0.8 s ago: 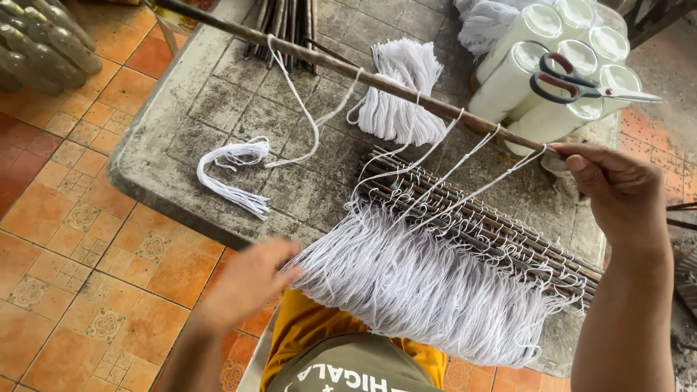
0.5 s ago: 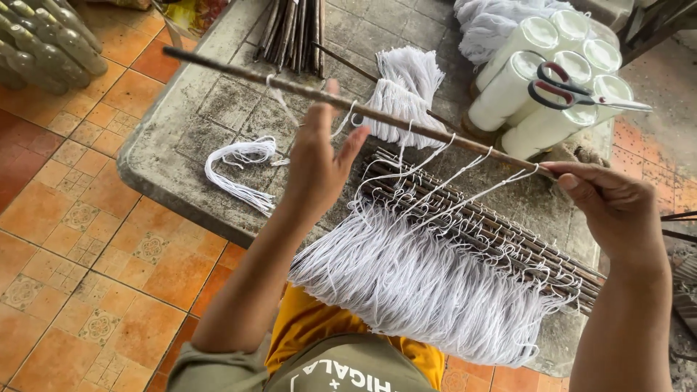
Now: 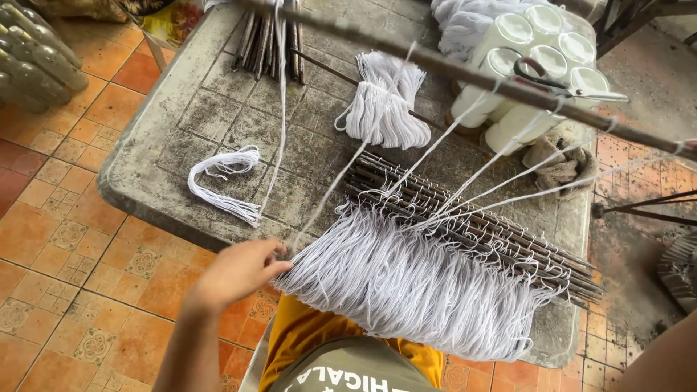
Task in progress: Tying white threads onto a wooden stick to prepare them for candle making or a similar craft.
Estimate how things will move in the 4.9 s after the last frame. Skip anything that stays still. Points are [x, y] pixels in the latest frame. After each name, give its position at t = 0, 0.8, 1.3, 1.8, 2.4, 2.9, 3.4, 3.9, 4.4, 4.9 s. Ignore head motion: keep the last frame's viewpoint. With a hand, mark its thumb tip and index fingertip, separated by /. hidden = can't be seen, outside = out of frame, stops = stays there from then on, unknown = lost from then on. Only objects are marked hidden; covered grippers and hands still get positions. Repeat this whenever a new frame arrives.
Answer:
long wooden stick with white threads tied on: [468, 74] [358, 122] [345, 123] [341, 120] [351, 128] [343, 127] [359, 136] [391, 124] [375, 107] [422, 202]
single white thread: [283, 114] [271, 160] [251, 176] [254, 175] [259, 171] [265, 167] [274, 170] [282, 201] stops
left hand: [295, 248]/[286, 255] [407, 208]/[388, 146] [412, 208]/[378, 146] [382, 200]/[352, 144] [369, 193]/[341, 145] [416, 216]/[404, 161] [257, 136]/[265, 130] [247, 138]/[218, 119] [251, 92]/[274, 97] [85, 169]/[100, 128]
right hand: [674, 169]/[648, 154] [578, 173]/[565, 161] [542, 177]/[531, 162] [543, 180]/[534, 164] [542, 186]/[533, 171] [535, 184]/[525, 170] [543, 193]/[534, 177] [568, 189]/[559, 176] [612, 171]/[600, 164] unknown

